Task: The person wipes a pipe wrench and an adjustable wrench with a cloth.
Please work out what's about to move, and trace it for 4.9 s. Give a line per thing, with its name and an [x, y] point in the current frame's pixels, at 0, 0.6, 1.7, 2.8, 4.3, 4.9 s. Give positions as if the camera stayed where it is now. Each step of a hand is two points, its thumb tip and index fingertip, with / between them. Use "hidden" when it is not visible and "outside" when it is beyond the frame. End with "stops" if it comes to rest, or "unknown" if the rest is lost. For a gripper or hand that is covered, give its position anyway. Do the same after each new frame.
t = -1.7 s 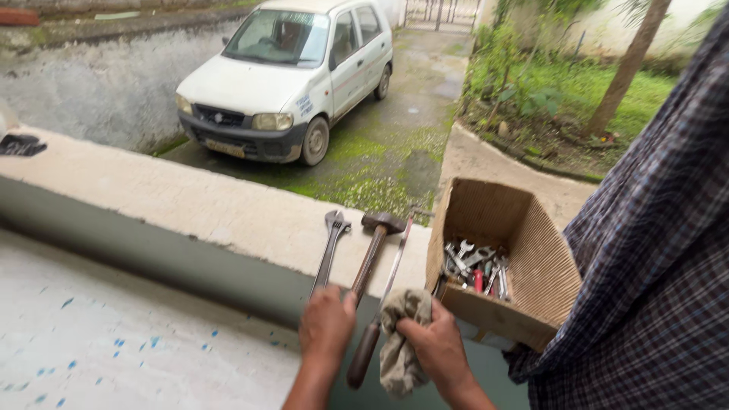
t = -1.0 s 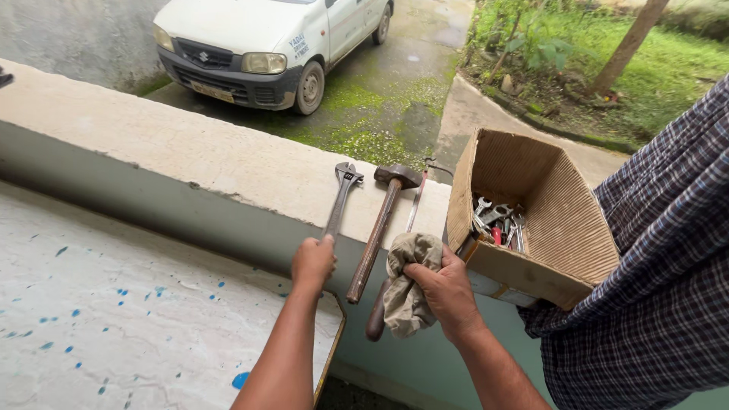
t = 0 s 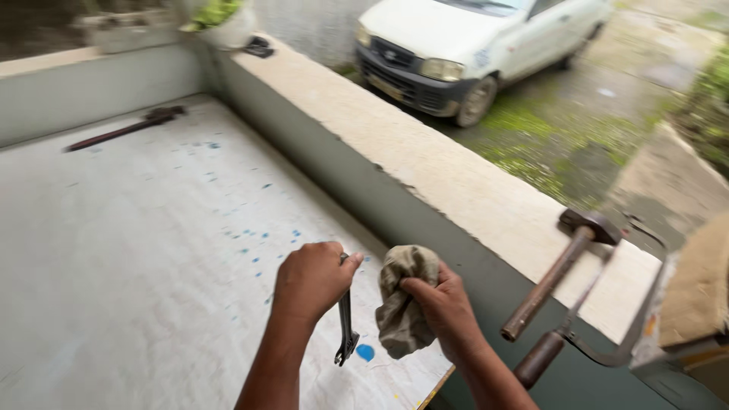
dark adjustable wrench: [345, 317] [325, 349] [282, 318] [284, 300] [261, 321] [248, 333]
grey-beige cloth: [404, 300] [429, 266] [382, 340] [357, 328] [506, 201] [501, 216]
left hand: [363, 255]/[339, 274] [322, 297]/[306, 310] [239, 221]/[262, 250] [234, 209]/[254, 235] [127, 214]/[176, 248] [124, 200]/[171, 228]
right hand: [406, 279]/[403, 265] [448, 266]/[450, 247] [395, 321]/[388, 299] [374, 309]/[361, 289] [414, 258]/[407, 256] [429, 266]/[431, 258]

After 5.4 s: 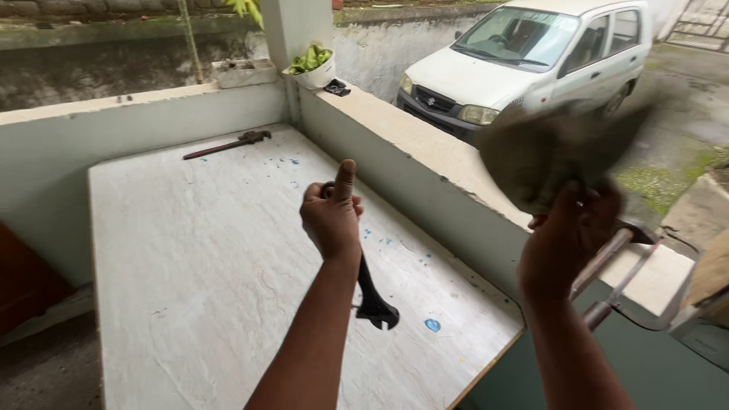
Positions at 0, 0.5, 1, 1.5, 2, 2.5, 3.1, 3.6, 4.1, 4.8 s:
dark adjustable wrench: [363, 271] [362, 260] [368, 250] [367, 244] [371, 250] [366, 252] [372, 259] [369, 245] [363, 254] [367, 249]
grey-beige cloth: [552, 154] [466, 186] [451, 249] [468, 314] [595, 183] [532, 146] [450, 214] [456, 309] [481, 191] [617, 121]
left hand: [346, 161]/[339, 195] [356, 170]/[357, 176] [340, 159]/[351, 165] [316, 153]/[334, 160] [315, 159]/[333, 168] [312, 162]/[332, 177] [316, 166]/[336, 182] [310, 165]/[332, 178] [308, 169]/[328, 186] [311, 163]/[330, 181]
right hand: [495, 213]/[489, 196] [497, 213]/[489, 208] [467, 241]/[457, 238] [449, 291]/[444, 291] [482, 201]/[474, 212] [534, 189]/[523, 171] [490, 233]/[484, 225] [454, 305]/[453, 301] [445, 247]/[441, 247] [514, 181]/[513, 172]

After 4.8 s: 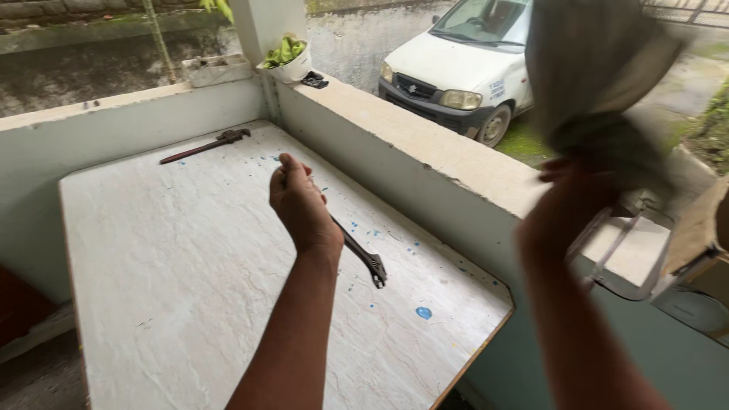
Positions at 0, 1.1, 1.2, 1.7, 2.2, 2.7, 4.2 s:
dark adjustable wrench: [350, 240] [345, 246] [344, 252] [350, 249] [350, 256] [350, 244] [343, 223]
grey-beige cloth: [598, 91] [427, 282] [422, 249] [386, 285] [627, 68] [424, 263] [397, 254]
left hand: [283, 154]/[305, 172] [274, 157]/[298, 174] [281, 155]/[302, 174] [292, 150]/[312, 172] [321, 148]/[335, 184] [313, 141]/[334, 183] [245, 152]/[287, 183]
right hand: [497, 160]/[495, 150] [420, 267]/[423, 259] [435, 221]/[434, 215] [406, 271]/[406, 269] [589, 136]/[591, 118] [435, 245]/[419, 237] [432, 242]/[425, 236]

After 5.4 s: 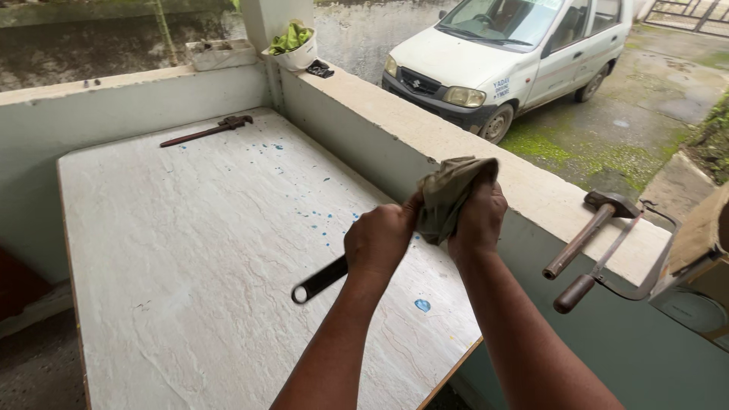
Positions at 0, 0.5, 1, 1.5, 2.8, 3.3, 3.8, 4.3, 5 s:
dark adjustable wrench: [342, 266] [399, 215] [421, 228] [403, 243] [357, 196] [352, 198] [343, 193] [336, 195] [351, 156]
grey-beige cloth: [449, 196] [413, 199] [452, 189] [426, 177] [381, 271] [398, 267] [386, 246] [387, 263] [451, 199]
left hand: [422, 195]/[402, 240] [388, 185]/[413, 230] [409, 200]/[422, 231] [395, 176]/[416, 182] [274, 159]/[326, 171] [250, 153]/[313, 166] [245, 149]/[295, 153] [253, 163]/[307, 161] [367, 137]/[364, 151]
right hand: [489, 166]/[471, 168] [440, 174]/[406, 178] [466, 162]/[438, 170] [429, 166]/[421, 165] [378, 201]/[377, 188] [391, 239]/[397, 220] [377, 237]/[390, 223] [377, 249]/[391, 239] [499, 189]/[473, 181]

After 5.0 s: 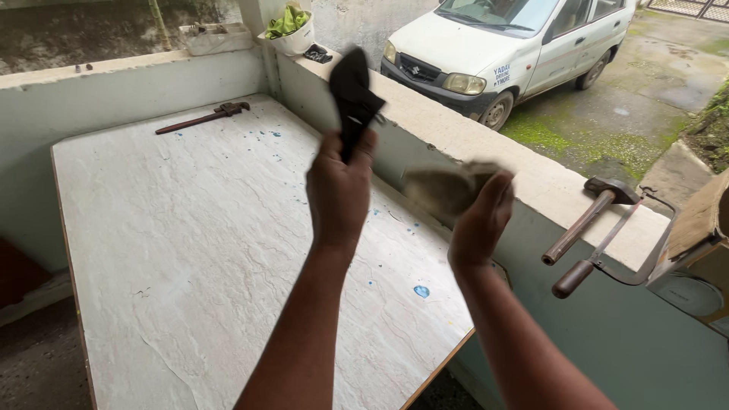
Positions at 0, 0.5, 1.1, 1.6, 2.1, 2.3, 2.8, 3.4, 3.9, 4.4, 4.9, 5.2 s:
dark adjustable wrench: [347, 146] [366, 228] [411, 174] [368, 236] [353, 208] [340, 204] [365, 215] [344, 199] [357, 191] [365, 191] [359, 187] [350, 185]
grey-beige cloth: [450, 189] [445, 203] [412, 180] [418, 183] [372, 244] [390, 270] [369, 223] [404, 205] [375, 233] [413, 194] [392, 225] [407, 246]
left hand: [364, 125]/[361, 140] [433, 204]/[412, 219] [411, 172]/[420, 162] [334, 166]/[362, 184] [306, 153]/[331, 143] [278, 157]/[313, 152] [310, 160]/[346, 150] [266, 158]/[299, 151] [318, 137]/[319, 141] [328, 139]/[320, 147] [302, 130]/[299, 140] [276, 133]/[295, 133]
right hand: [498, 179]/[472, 171] [457, 128]/[459, 142] [446, 147]/[430, 151] [456, 157]/[441, 162] [360, 228]/[370, 231] [375, 234]/[377, 238] [353, 201]/[369, 207] [410, 171]/[406, 166] [373, 224]/[378, 202] [425, 174]/[416, 161] [381, 233]/[396, 199] [392, 233]/[400, 221]

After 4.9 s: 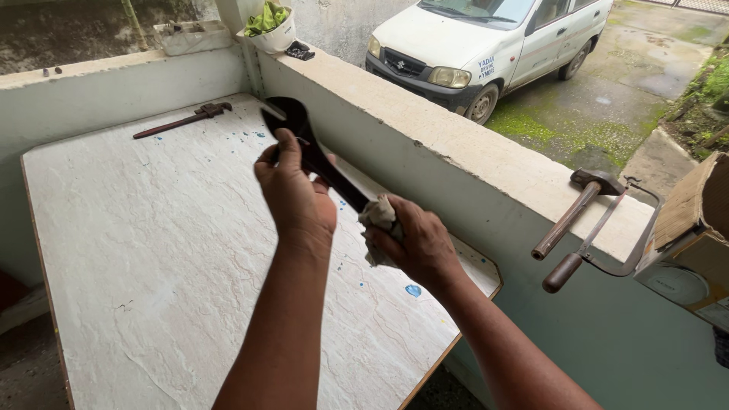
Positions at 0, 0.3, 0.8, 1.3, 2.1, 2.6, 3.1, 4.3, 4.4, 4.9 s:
dark adjustable wrench: [345, 188] [336, 187] [316, 191] [360, 215] [300, 199] [353, 216] [358, 218] [364, 221] [364, 221] [361, 209]
grey-beige cloth: [379, 225] [395, 247] [389, 274] [363, 192] [391, 263] [381, 155] [421, 135] [398, 184] [399, 185] [401, 163]
left hand: [284, 131]/[282, 142] [257, 135]/[278, 134] [254, 144]/[295, 134] [347, 168]/[354, 169] [228, 161]/[241, 162] [326, 160]/[334, 144] [365, 175]/[379, 177] [380, 198]/[381, 220] [385, 202]/[383, 223] [379, 189]/[383, 208]
right hand: [369, 234]/[383, 199] [379, 233]/[387, 221] [376, 221]/[373, 235] [382, 148]/[379, 157] [380, 244]/[394, 234] [394, 159]/[416, 129] [424, 129]/[438, 108] [386, 193]/[390, 153] [391, 196]/[389, 162] [402, 167]/[391, 162]

